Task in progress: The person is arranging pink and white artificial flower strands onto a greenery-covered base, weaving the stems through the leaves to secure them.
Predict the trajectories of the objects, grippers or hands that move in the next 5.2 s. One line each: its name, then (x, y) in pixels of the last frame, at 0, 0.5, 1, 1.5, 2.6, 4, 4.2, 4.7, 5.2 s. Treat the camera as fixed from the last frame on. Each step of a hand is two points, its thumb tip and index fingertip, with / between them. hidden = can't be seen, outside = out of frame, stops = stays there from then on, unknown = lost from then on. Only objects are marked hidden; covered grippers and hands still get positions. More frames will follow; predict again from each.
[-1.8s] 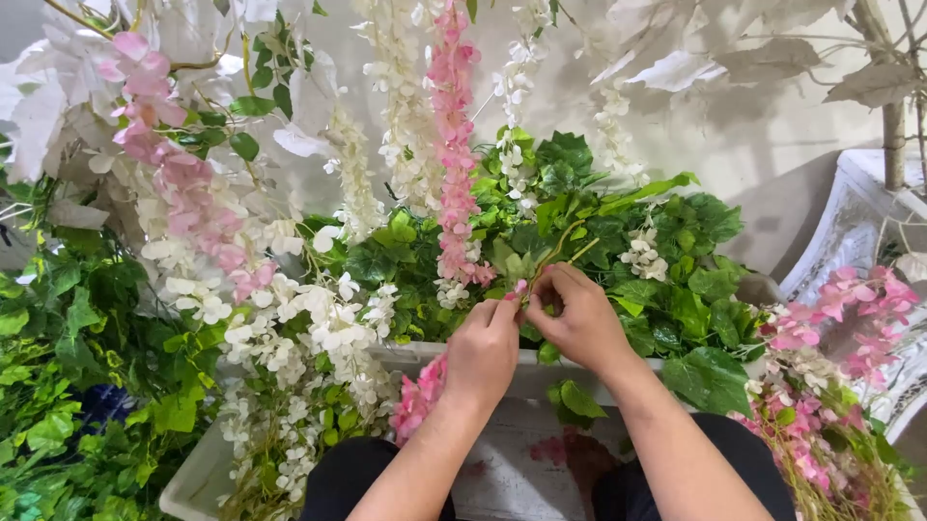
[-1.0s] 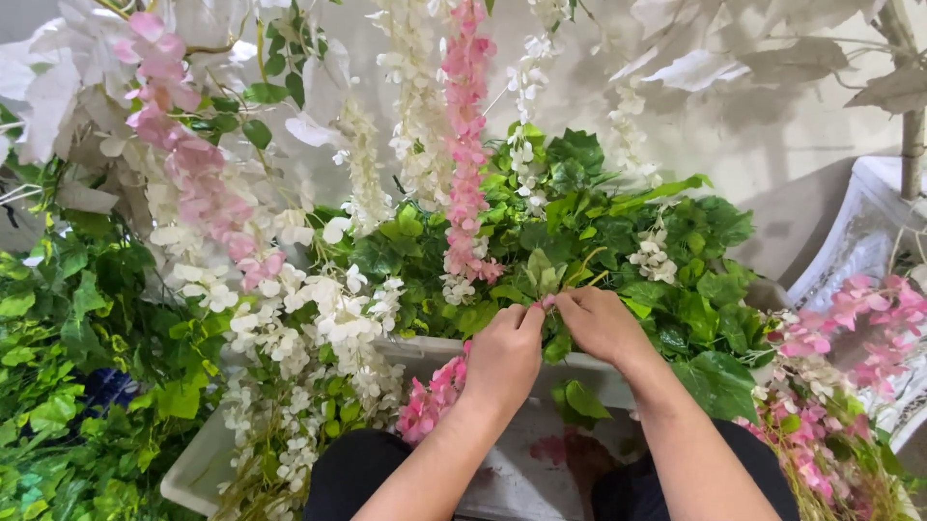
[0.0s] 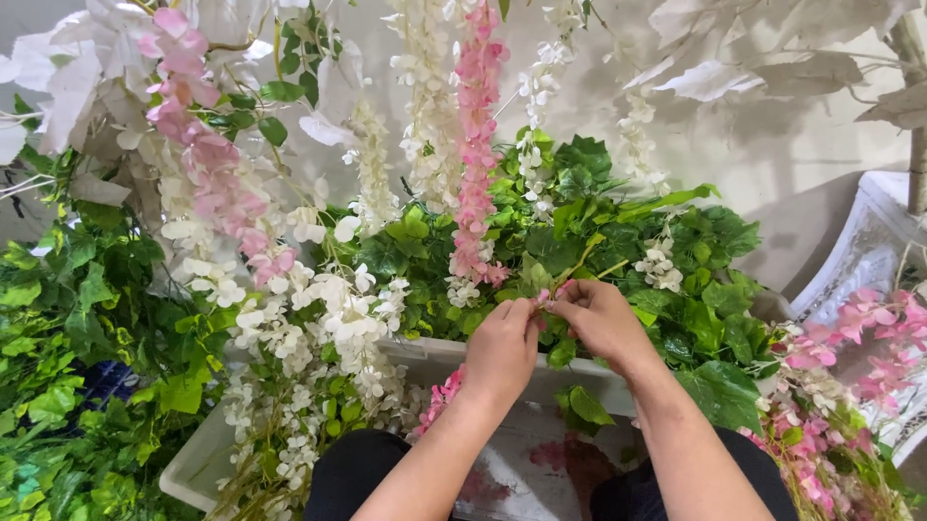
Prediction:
pink artificial wisteria sprig: (542, 300) (530, 294) (503, 288) (547, 319) (582, 356) (538, 354) (541, 354) (542, 371) (543, 372)
left hand: (532, 322)/(533, 319) (528, 303)/(527, 312) (510, 293)/(506, 291) (545, 313)/(539, 305) (502, 285)/(512, 277) (526, 300)/(524, 295) (523, 293)/(515, 287) (510, 288)/(506, 293) (505, 284)/(504, 301)
right hand: (555, 304)/(557, 313) (552, 294)/(547, 322) (529, 317)/(528, 339) (550, 285)/(551, 298) (587, 263)/(573, 266) (543, 305)/(541, 287) (543, 312)/(539, 289) (530, 310)/(542, 310) (520, 306)/(528, 292)

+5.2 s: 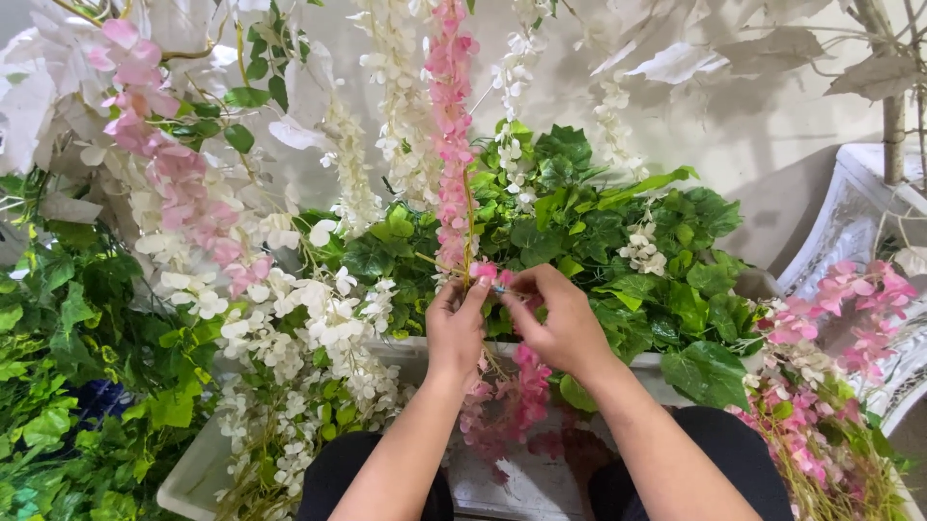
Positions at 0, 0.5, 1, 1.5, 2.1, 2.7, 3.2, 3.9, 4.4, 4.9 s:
pink artificial wisteria sprig: (527, 365) (526, 355) (516, 356) (514, 357) (526, 349) (519, 357) (524, 363) (520, 361) (542, 354) (525, 344)
left hand: (485, 279)/(485, 296) (502, 285)/(500, 288) (504, 290)/(499, 289) (505, 294)/(500, 295) (492, 286)/(489, 293) (498, 295)/(493, 297) (504, 298)/(501, 301) (503, 295)/(497, 300) (513, 296)/(512, 296) (486, 282)/(490, 281)
right hand: (502, 300)/(510, 286) (523, 299)/(521, 296) (520, 312)/(519, 311) (523, 309)/(530, 310) (520, 291)/(535, 306) (517, 310)/(517, 308) (520, 313)/(521, 313) (517, 312)/(523, 313) (530, 308)/(530, 319) (534, 293)/(542, 296)

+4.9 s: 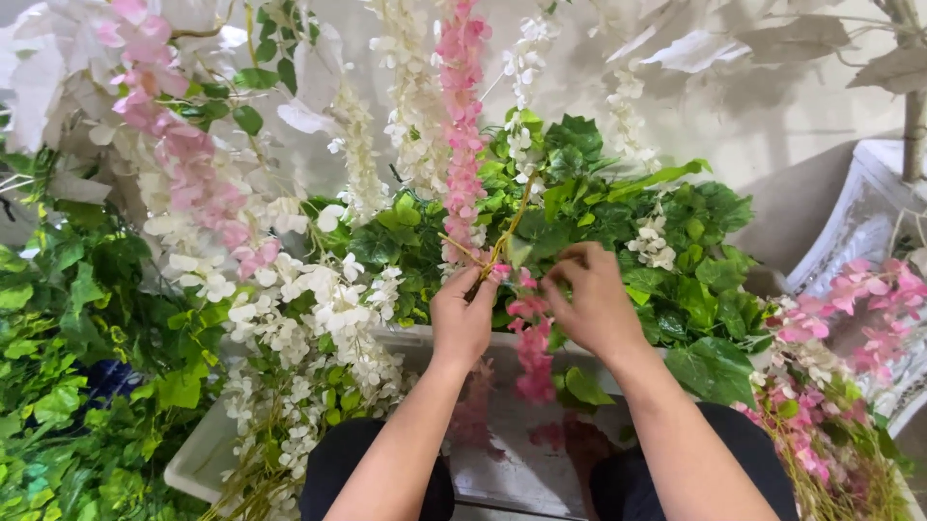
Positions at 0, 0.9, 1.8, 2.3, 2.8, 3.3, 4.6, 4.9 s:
pink artificial wisteria sprig: (532, 336) (547, 351) (559, 324) (552, 327) (549, 360) (548, 368) (550, 360) (543, 373)
left hand: (494, 272)/(497, 272) (488, 268)/(492, 265) (491, 277)/(503, 264) (516, 281)/(531, 284) (512, 292)/(532, 287) (512, 298)/(527, 329) (511, 276)/(508, 315) (498, 269)/(504, 302)
right hand: (542, 284)/(550, 288) (530, 314)/(522, 315) (529, 275)/(548, 256) (529, 241)/(518, 237) (512, 261)/(506, 263) (515, 261)/(499, 258) (518, 279)/(526, 311) (493, 282)/(510, 307)

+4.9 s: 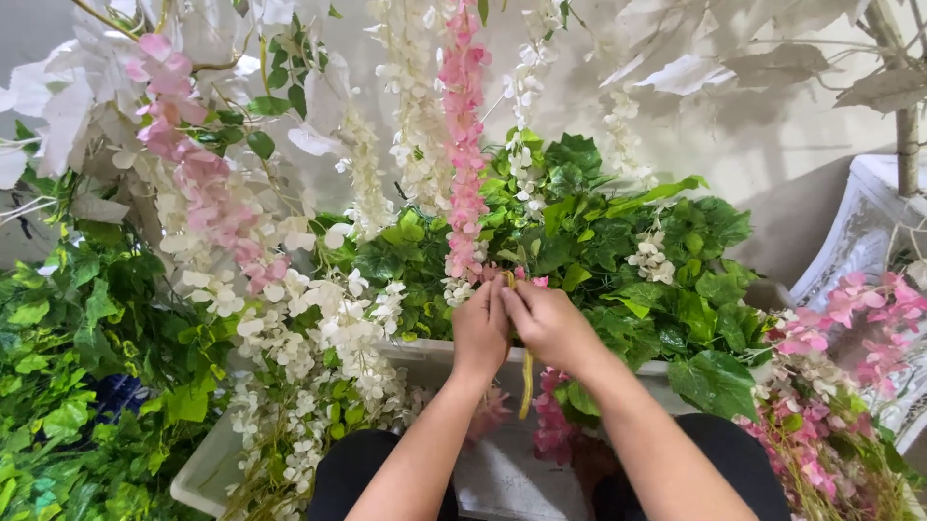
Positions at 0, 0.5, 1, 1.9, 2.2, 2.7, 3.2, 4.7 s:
pink artificial wisteria sprig: (545, 384) (545, 375) (515, 395) (526, 394) (515, 378) (548, 360) (548, 372) (547, 371)
left hand: (500, 281)/(506, 314) (514, 284)/(528, 296) (493, 278)/(512, 286) (503, 279)/(523, 297) (497, 277)/(513, 278) (487, 274)/(507, 274) (530, 289)/(548, 292) (541, 296)/(554, 324)
right hand: (495, 294)/(512, 318) (516, 275)/(514, 298) (496, 294)/(506, 312) (517, 281)/(506, 332) (541, 271)/(523, 299) (532, 266)/(523, 289) (567, 254)/(547, 286) (575, 251)/(541, 268)

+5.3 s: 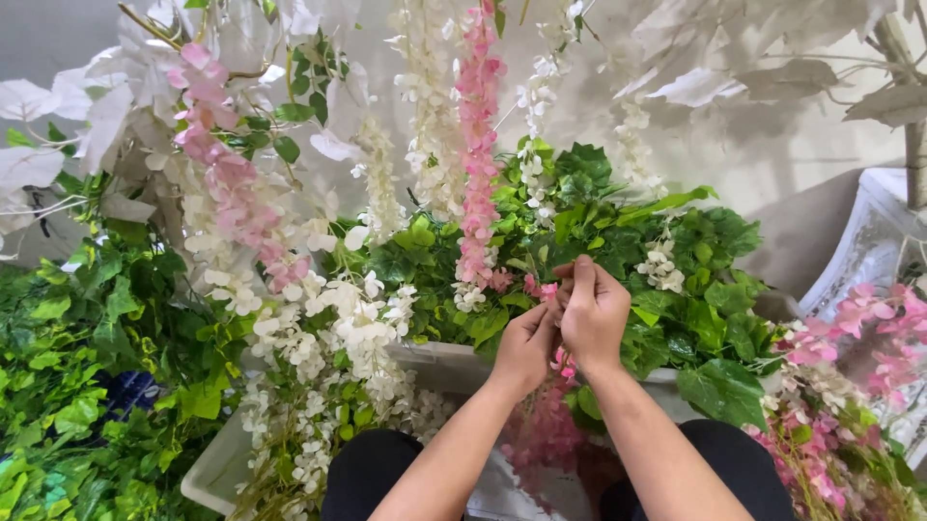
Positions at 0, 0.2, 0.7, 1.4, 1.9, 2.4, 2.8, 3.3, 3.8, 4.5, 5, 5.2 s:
pink artificial wisteria sprig: (559, 376) (559, 379) (554, 371) (547, 371) (553, 361) (558, 373) (556, 369) (542, 363) (554, 360) (536, 370) (532, 381) (527, 360)
left hand: (555, 306)/(569, 335) (555, 304)/(567, 339) (527, 282)/(553, 298) (538, 285)/(551, 292) (454, 290)/(447, 240) (480, 261)/(485, 242) (470, 258)/(478, 238) (508, 285)/(517, 266) (527, 265)/(515, 255) (537, 273)/(537, 272) (526, 275)/(524, 268) (483, 254)/(478, 235)
right hand: (589, 260)/(556, 277) (581, 254)/(549, 269) (556, 262)/(538, 283) (550, 254)/(529, 257) (551, 244)/(530, 247) (517, 289)/(501, 286) (517, 283)/(511, 280) (555, 248)/(544, 256) (534, 259)/(528, 257) (551, 264)/(541, 281) (543, 264)/(535, 287) (520, 246)/(512, 257)

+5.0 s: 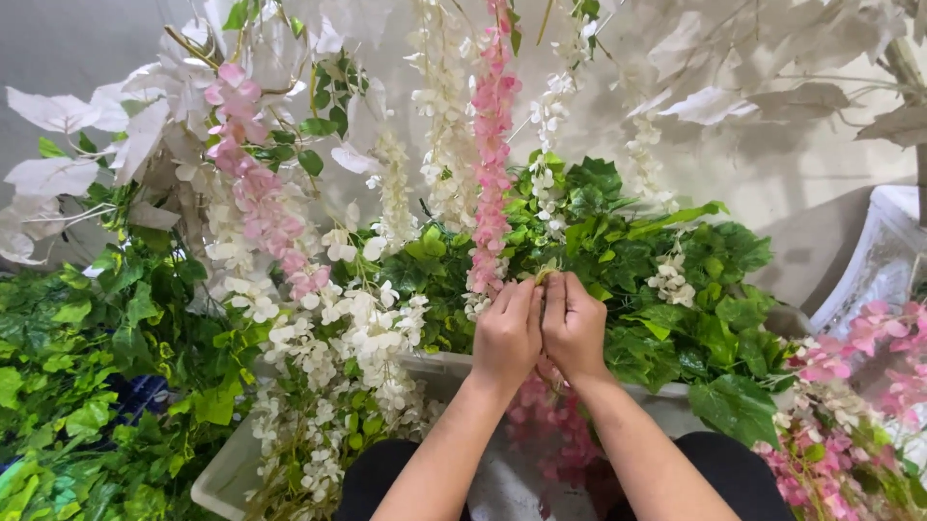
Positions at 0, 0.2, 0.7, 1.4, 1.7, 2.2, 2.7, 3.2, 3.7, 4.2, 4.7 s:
pink artificial wisteria sprig: (545, 394) (541, 373) (431, 299) (316, 197) (293, 173) (299, 196) (310, 227) (314, 236) (313, 247) (321, 254) (331, 264)
left hand: (540, 288)/(538, 282) (498, 268)/(493, 249) (369, 167)/(376, 151) outside outside outside (161, 38)/(174, 32) (182, 72)/(191, 63) (201, 96)/(204, 86) (176, 114)/(178, 104) (203, 131)/(191, 112)
right hand: (556, 278)/(547, 300) (534, 260)/(526, 271) (444, 153)/(426, 134) outside outside outside (232, 58)/outside (252, 93)/(227, 41) (256, 114)/(248, 74) (235, 117)/(228, 71) (256, 144)/(248, 104)

